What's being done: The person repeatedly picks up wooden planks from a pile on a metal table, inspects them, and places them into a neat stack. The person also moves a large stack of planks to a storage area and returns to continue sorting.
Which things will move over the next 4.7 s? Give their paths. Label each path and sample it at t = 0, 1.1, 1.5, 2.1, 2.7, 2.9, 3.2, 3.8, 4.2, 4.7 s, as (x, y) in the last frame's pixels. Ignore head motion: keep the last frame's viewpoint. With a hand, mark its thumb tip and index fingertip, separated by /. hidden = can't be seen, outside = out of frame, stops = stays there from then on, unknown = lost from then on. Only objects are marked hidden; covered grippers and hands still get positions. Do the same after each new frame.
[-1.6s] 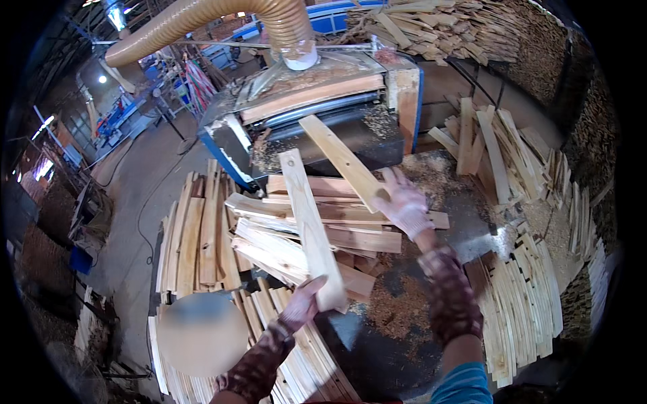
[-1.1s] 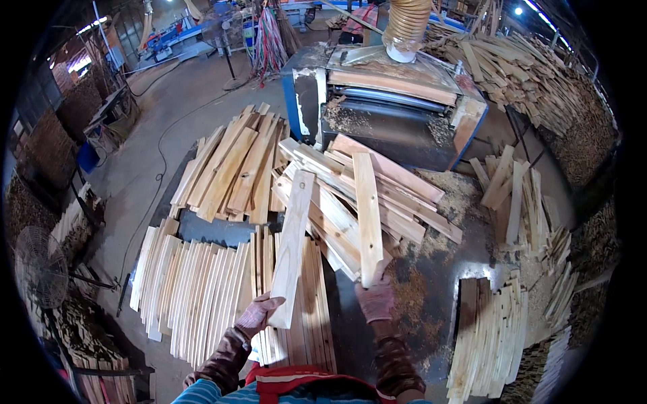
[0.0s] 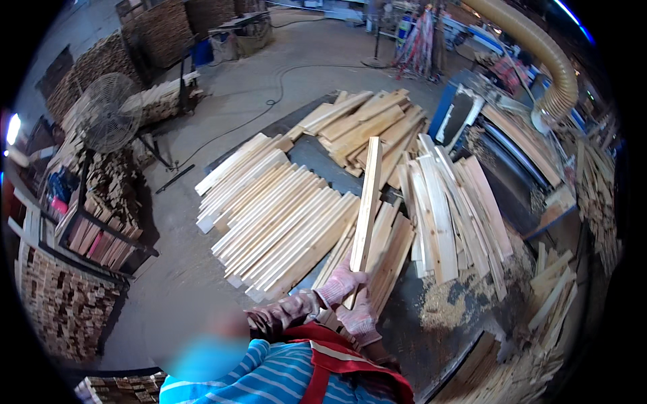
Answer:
pale wooden plank: (362, 217) (337, 228) (348, 227) (318, 237) (322, 241) hidden hidden hidden hidden hidden
yellowish knotted plank: (368, 217) (341, 226) (352, 226) (326, 230) (327, 238) (322, 233) (323, 232) (328, 232) (333, 236) (335, 234)
row of pale planks on edge: (278, 217) (265, 201) (269, 193) (269, 208) (271, 213) (270, 210) (267, 212) (274, 213) (277, 217) (282, 215)
left hand: (366, 277)/(358, 252) (208, 204)/(212, 211) (213, 215)/(213, 213) (205, 197)/(196, 200) (235, 180)/(233, 178) (233, 183)/(232, 183) (232, 185)/(228, 182) (235, 179)/(230, 174) (270, 159)/(273, 147) (268, 163)/(271, 161)
right hand: (331, 303)/(359, 279) (298, 267)/(331, 271) (315, 268)/(332, 266) (299, 257)/(298, 262) (304, 255)/(318, 265) (304, 250)/(316, 256) (306, 254)/(313, 261) (308, 253)/(316, 258) (311, 257)/(322, 262) (313, 257)/(321, 265)

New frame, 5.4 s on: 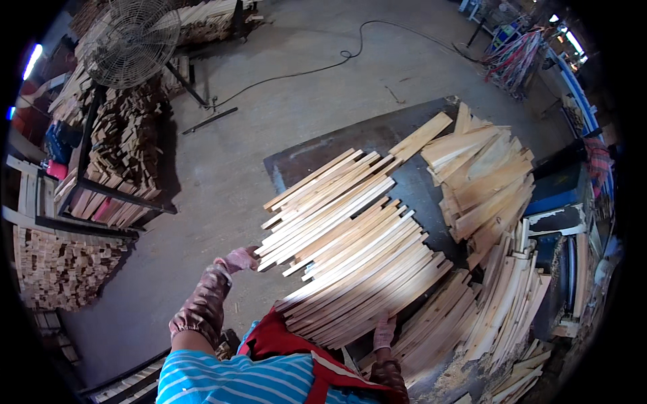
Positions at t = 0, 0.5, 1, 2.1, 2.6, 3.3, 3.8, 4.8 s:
yellowish knotted plank: (409, 295) (415, 293) (412, 313) (412, 313) (412, 313) (412, 313) (412, 313) hidden
golden wooden plank: (326, 222) (319, 222) (379, 253) (427, 346) (421, 339) (419, 341) (456, 382) hidden
bundle of wooden planks: (435, 328) (435, 328) (435, 328) (435, 328) (425, 336) (422, 331) (465, 379) outside
left hand: (257, 267)/(260, 251) (242, 273)/(248, 255) (301, 307)/(308, 273) (369, 336)/(375, 331) (379, 313)/(384, 298) (406, 320)/(398, 310) (433, 369)/(442, 336) outside
right hand: (385, 310)/(390, 308) (377, 309)/(396, 300) (367, 276)/(370, 267) (416, 366)/(410, 363) (422, 351)/(421, 345) (402, 341)/(405, 337) (428, 383)/(440, 380) outside

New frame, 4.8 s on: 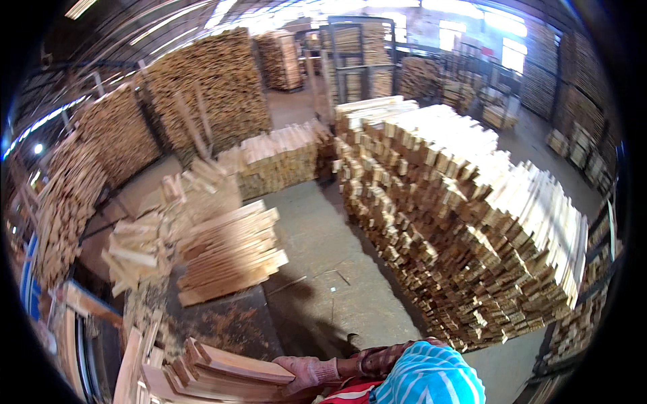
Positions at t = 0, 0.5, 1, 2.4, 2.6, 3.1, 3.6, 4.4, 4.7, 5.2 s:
bundle of wooden planks: (217, 376) (300, 186) (358, 80) (382, 110) (374, 106) hidden hidden hidden hidden hidden
loose bunch of planks: (161, 398) (161, 398) (161, 398) (161, 398) (161, 398) (161, 398) (161, 398) (180, 403) (183, 402) outside
brownish wooden plank: hidden hidden hidden hidden hidden hidden hidden hidden (161, 383) outside
left hand: (250, 365)/(242, 355) (255, 271)/(252, 258) (309, 91)/(312, 95) (327, 191)/(326, 190) (307, 292)/(311, 293) (282, 349)/(284, 348) outside (187, 397)/outside outside outside
right hand: (281, 392)/(269, 367) (347, 240)/(349, 215) (366, 105)/(370, 105) (359, 134)/(351, 118) (358, 137)/(347, 124) (311, 271)/(307, 269) (176, 347)/(172, 343) (177, 363)/(175, 355) (183, 366)/(178, 356) (223, 398)/(214, 391)

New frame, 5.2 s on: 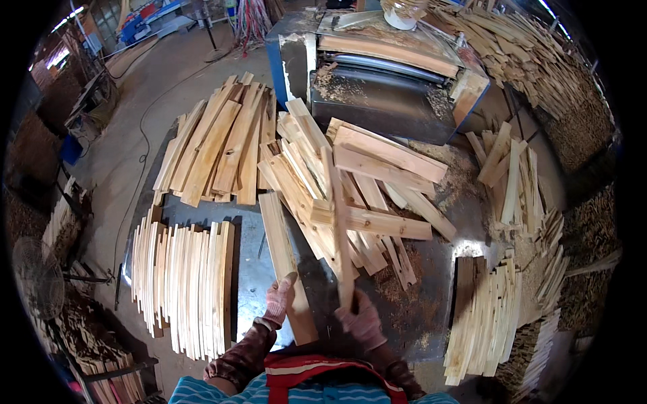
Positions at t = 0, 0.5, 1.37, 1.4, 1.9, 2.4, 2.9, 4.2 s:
brownish wooden plank: (340, 227) (331, 259) (448, 303) (450, 307) (459, 318) stops
tan wooden plank: (286, 265) (329, 264) (445, 305) (446, 309) (453, 318) stops
orange-toned knotted plank: (372, 222) (372, 222) (383, 249) (382, 249) (305, 267) (305, 289) (306, 284) (301, 294)
left hand: (290, 277)/(293, 278) (336, 304)/(345, 297) (366, 264)/(366, 243) (364, 263)/(364, 243) (312, 311)/(298, 299) (305, 302)/(302, 302) (304, 301)/(303, 293) (315, 309)/(299, 287)
right hand: (339, 308)/(349, 289) (351, 327)/(371, 296) (423, 342)/(430, 332) (429, 349)/(434, 342) (420, 302)/(436, 288) (415, 322)/(403, 317) (407, 342)/(406, 330) (414, 332)/(404, 328)

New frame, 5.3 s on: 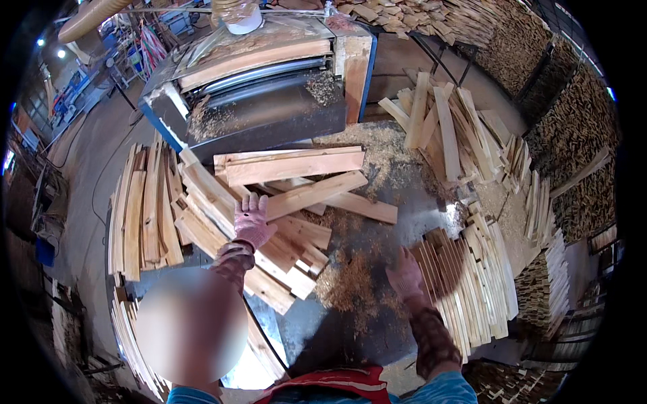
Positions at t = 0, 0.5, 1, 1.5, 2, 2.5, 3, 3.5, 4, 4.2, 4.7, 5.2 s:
tan planed plank: (308, 195) (291, 226) (262, 287) (236, 304) (233, 327) (237, 318) (242, 325) (242, 325) (242, 325) (242, 325) (242, 325) hidden
light wooden plank: (346, 201) (318, 212) (303, 266) (344, 292) (418, 319) stops
pale knotted plank: hidden hidden (220, 233) (220, 233) (220, 233) (212, 217) (244, 299) (219, 324) (246, 318) (241, 320) stops
rough-edged wooden plank: hidden hidden hidden hidden hidden hidden (248, 249) (246, 241) (272, 271) (236, 295) (288, 268) (301, 266)
left hand: (274, 228)/(263, 198) (241, 273)/(230, 246) (275, 329)/(265, 323) (261, 344)/(261, 336) (254, 356)/(265, 355) (251, 349)/(264, 355) (274, 325)/(268, 307) (239, 338)/(249, 330) (268, 334)/(244, 327) (272, 322)/(262, 305) (290, 316)/(278, 299) (264, 308)/(266, 303)
right hand: (394, 267)/(403, 247) (357, 257)/(367, 234) (340, 316)/(360, 291) (367, 335)/(373, 316) (436, 328)/(445, 321) (280, 262)/(279, 232) (285, 360)/(287, 331) (310, 280)/(298, 260) (332, 324)/(337, 293) (300, 360)/(300, 331) (329, 330)/(337, 299) (345, 320)/(351, 292)

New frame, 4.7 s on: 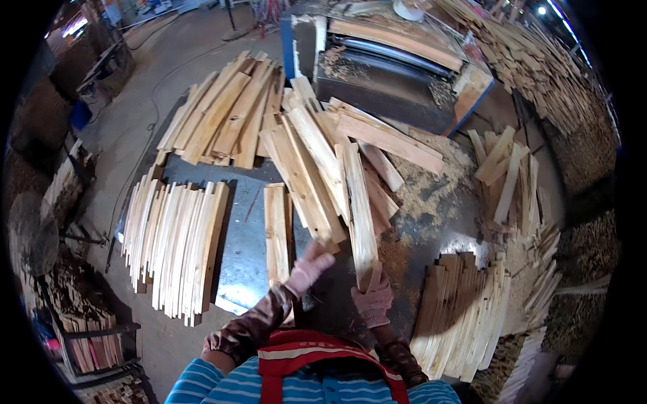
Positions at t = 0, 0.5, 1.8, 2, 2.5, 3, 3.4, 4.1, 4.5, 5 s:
rough-edged wooden plank: (357, 214) (364, 219) (410, 307) (410, 307) (394, 283) (423, 311) (428, 305) stops
brown knotted plank: (303, 187) (293, 199) (335, 245) (376, 249) (400, 285) (415, 313) (420, 306) stops
cream wooden plank: hidden (308, 185) (308, 185) (308, 185) (308, 185) (308, 185) (312, 180) (289, 223) (274, 244) (271, 254)
whitish wooden plank: (319, 157) (319, 157) (319, 157) (319, 157) (319, 157) (319, 157) (320, 156) (381, 246) (358, 239) (284, 219)
left hand: (331, 260)/(324, 242) (306, 245)/(307, 241) (321, 311)/(327, 304) (345, 324)/(351, 317) (333, 304)/(330, 294) (321, 247)/(320, 244) (333, 237)/(335, 239) (292, 283)/(296, 279) (277, 298)/(283, 288) (278, 273)/(279, 264)
right hand: (353, 290)/(375, 264) (367, 288)/(387, 264) (371, 331)/(390, 319) (349, 311)/(382, 295) (381, 340)/(408, 323) (422, 306)/(429, 303) (343, 210)/(354, 188) (362, 304)/(389, 286) (348, 299)/(374, 279) (288, 281)/(303, 254)

